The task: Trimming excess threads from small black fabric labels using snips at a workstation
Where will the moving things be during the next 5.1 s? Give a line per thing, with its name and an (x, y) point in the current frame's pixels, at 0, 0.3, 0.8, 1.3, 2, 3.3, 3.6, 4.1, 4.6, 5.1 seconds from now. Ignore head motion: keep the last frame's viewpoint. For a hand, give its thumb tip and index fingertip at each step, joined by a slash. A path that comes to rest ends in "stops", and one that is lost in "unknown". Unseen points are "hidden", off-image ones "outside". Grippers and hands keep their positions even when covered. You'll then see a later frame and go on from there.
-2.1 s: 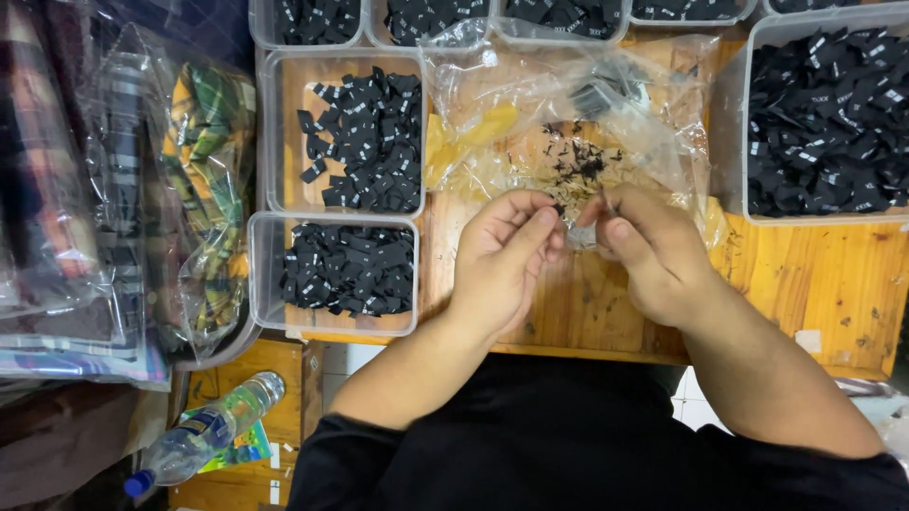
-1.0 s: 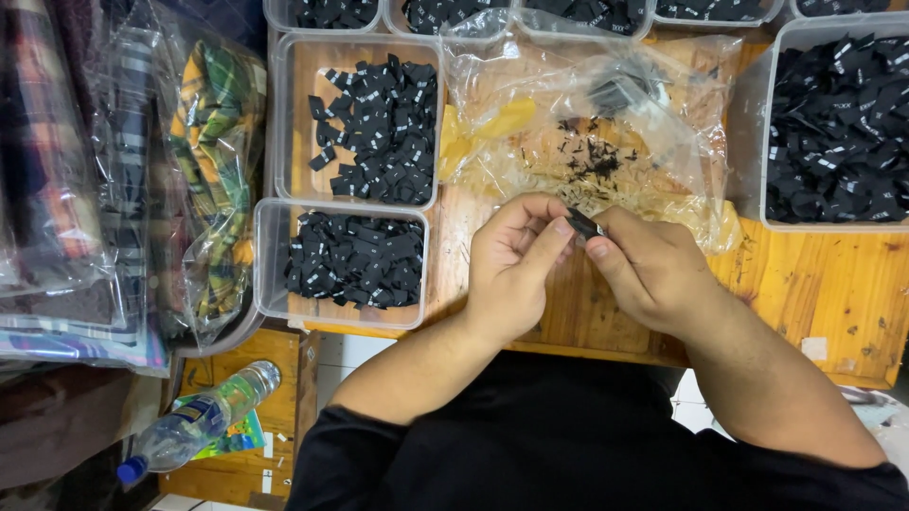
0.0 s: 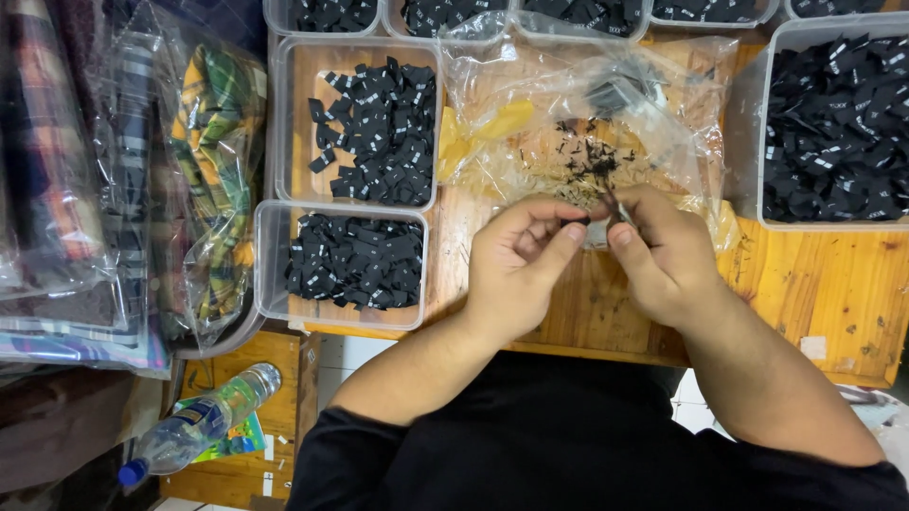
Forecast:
black metal thread snips: (621, 212) (639, 217) (645, 217) (645, 218) (627, 229) (588, 225) stops
small black fabric label: (582, 221) (578, 230) (581, 224) (591, 224) (574, 218) (569, 221) (569, 220) (570, 221) (565, 215) (568, 222)
left hand: (578, 223)/(580, 204) (586, 234)/(581, 200) (574, 229)/(564, 190) (585, 231)/(578, 194) (566, 223)/(563, 206) (561, 225)/(529, 197) (563, 227)/(527, 197) (563, 224)/(527, 195) (558, 219)/(526, 191) (560, 225)/(523, 198)
right hand: (620, 214)/(595, 212) (603, 220)/(603, 217) (606, 225)/(602, 214) (604, 223)/(604, 215) (596, 237)/(594, 234) (598, 238)/(590, 249) (599, 238)/(590, 253) stops

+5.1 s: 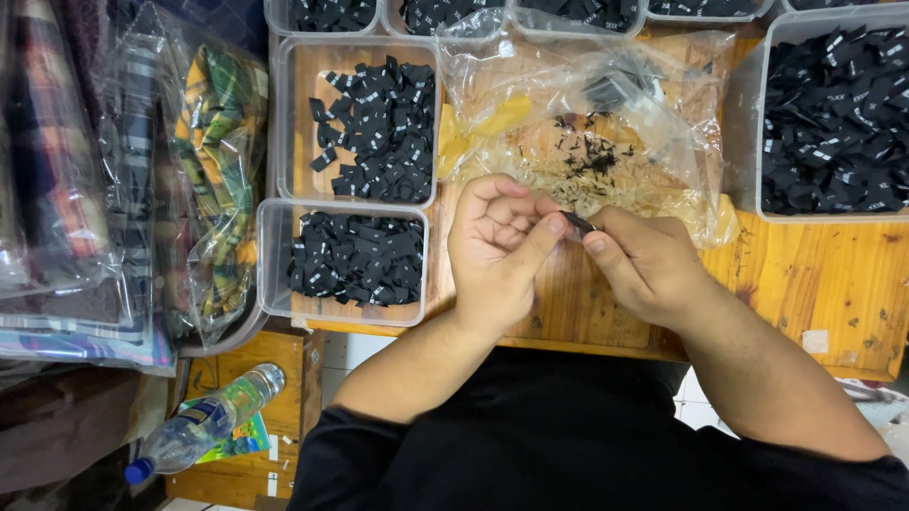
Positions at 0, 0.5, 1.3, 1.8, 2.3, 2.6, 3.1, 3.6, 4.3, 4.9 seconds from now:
black metal thread snips: (584, 226) (612, 199) (627, 247) (690, 263) outside (886, 173) (831, 162) (840, 142) (809, 155) (824, 152)
left hand: (559, 220)/(522, 194) (531, 209)/(532, 191) (402, 205)/(406, 191) (475, 219)/(467, 188) (751, 327)/(700, 329) (740, 281)/(728, 289) (741, 281)/(725, 286) (735, 280)/(726, 284) (735, 277)/(727, 279) (732, 276)/(727, 276)
right hand: (597, 230)/(589, 255) (627, 208)/(599, 234) (594, 262)/(610, 221) (670, 250)/(656, 242) outside (861, 176)/(867, 150) (812, 184)/(829, 142) (840, 157)/(849, 128) (812, 164)/(828, 159) (825, 166)/(836, 146)

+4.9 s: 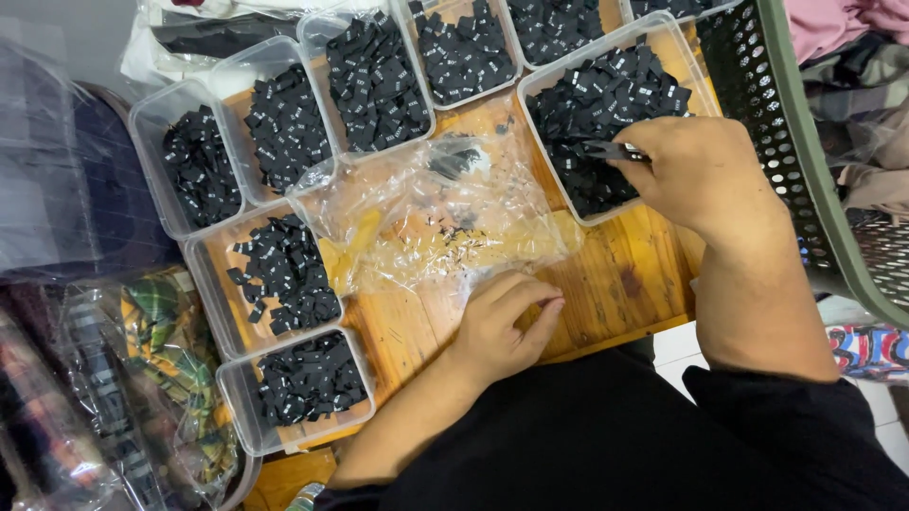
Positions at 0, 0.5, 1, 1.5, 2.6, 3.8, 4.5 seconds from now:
black metal thread snips: (619, 150) (614, 155) (648, 146) (532, 314) (540, 317) (509, 273) (513, 271)
small black fabric label: hidden hidden hidden hidden (476, 347) (473, 290) (465, 289)
small bunch of black fabric labels: hidden hidden hidden (493, 304) (469, 330) stops
left hand: (561, 297)/(559, 298) (561, 298)/(559, 299) (543, 291)/(546, 288) (408, 318)/(392, 309) (478, 350)/(472, 342) (467, 295)/(462, 285) (459, 294)/(455, 285)
right hand: (625, 161)/(626, 143) (622, 163)/(620, 150) (614, 159)/(616, 148) (530, 303)/(514, 297) (511, 312)/(508, 305) (481, 285)/(476, 279) (484, 288)/(476, 273)

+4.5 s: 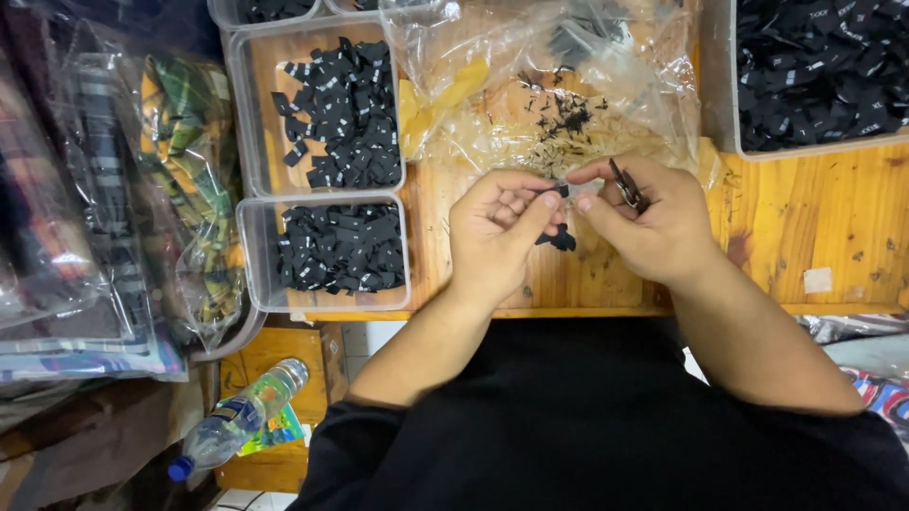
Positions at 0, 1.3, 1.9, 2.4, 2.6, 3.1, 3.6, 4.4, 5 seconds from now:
black metal thread snips: (626, 186) (641, 192) (673, 183) (581, 187) (574, 189) (577, 185) (582, 191) (578, 189) (576, 184)
small black fabric label: (562, 190) (582, 186) (540, 169) (546, 172) stops
left hand: (553, 194)/(550, 183) (577, 194)/(578, 169) (536, 176)/(538, 159) (539, 175)/(545, 166) (541, 177)/(546, 167) (542, 180)/(545, 168) (551, 182)/(550, 172) (549, 183)/(550, 172) (547, 174)/(550, 168)
right hand: (580, 198)/(578, 177) (594, 179)/(593, 175) (707, 189)/(640, 167) (585, 197)/(582, 198) (580, 200)/(580, 204) (582, 193)/(584, 196) (586, 195)/(585, 205) (583, 190)/(581, 205) (582, 187)/(582, 205)

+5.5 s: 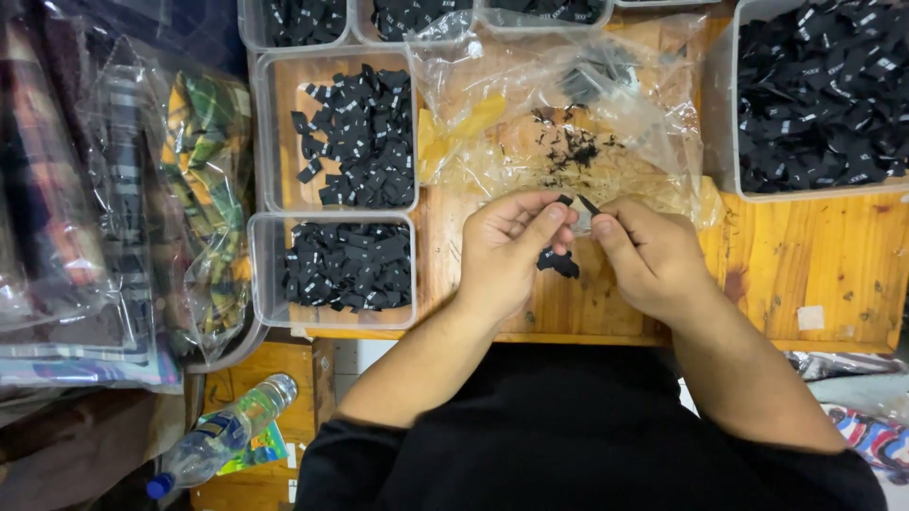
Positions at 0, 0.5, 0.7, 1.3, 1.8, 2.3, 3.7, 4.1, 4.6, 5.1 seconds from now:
black metal thread snips: (592, 209) (586, 218) (586, 220) (587, 220) (590, 219) (586, 222) (587, 222) (589, 220) (637, 241) (639, 232)
small black fabric label: (564, 200) (563, 205) (568, 208) (569, 209) (568, 209) (570, 214) (574, 216) (574, 214) (568, 232) (581, 234)
left hand: (560, 208)/(562, 196) (558, 211)/(561, 199) (563, 214)/(565, 203) (564, 215)/(566, 204) (562, 217)/(564, 204) (566, 220)/(566, 205) (570, 220)/(570, 205) (570, 218)/(568, 204) (582, 233)/(584, 216) (588, 241)/(589, 224)
right hand: (604, 213)/(593, 234) (595, 223)/(591, 240) (595, 221)/(588, 239) (596, 221)/(587, 242) (606, 223)/(591, 246) (600, 225)/(589, 246) (603, 225)/(592, 247) (605, 223)/(594, 245) (598, 226)/(594, 209) (604, 225)/(602, 221)

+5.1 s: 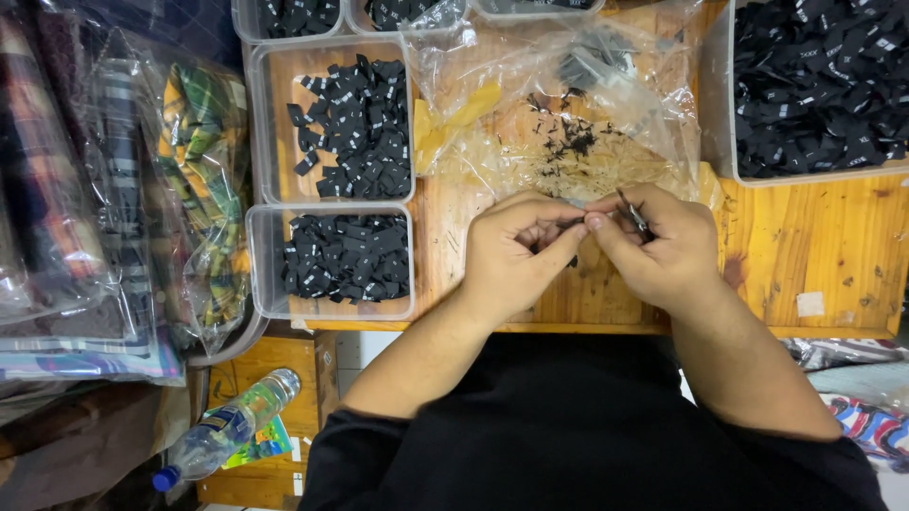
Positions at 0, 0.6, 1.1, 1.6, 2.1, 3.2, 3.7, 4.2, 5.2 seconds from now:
black metal thread snips: (635, 217) (587, 215) (581, 218) (582, 217) (632, 226) (638, 220) (642, 216) (600, 214) (582, 222)
small black fabric label: (577, 220) (559, 207) (561, 208) (561, 208) (572, 215) (582, 213) (584, 216) (561, 208) (561, 214)
left hand: (583, 227)/(583, 209) (549, 202)/(557, 196) (552, 206)/(555, 200) (552, 207)/(557, 197) (576, 221)/(572, 204) (581, 221)/(582, 215) (585, 222)/(584, 206) (554, 209)/(561, 201) (562, 215)/(560, 209)
right hand: (599, 211)/(598, 207) (602, 219)/(581, 231) (589, 221)/(578, 239) (590, 218)/(583, 234) (596, 228)/(596, 204) (603, 217)/(598, 205) (601, 208)/(599, 204) (614, 212)/(583, 221) (590, 221)/(577, 238)

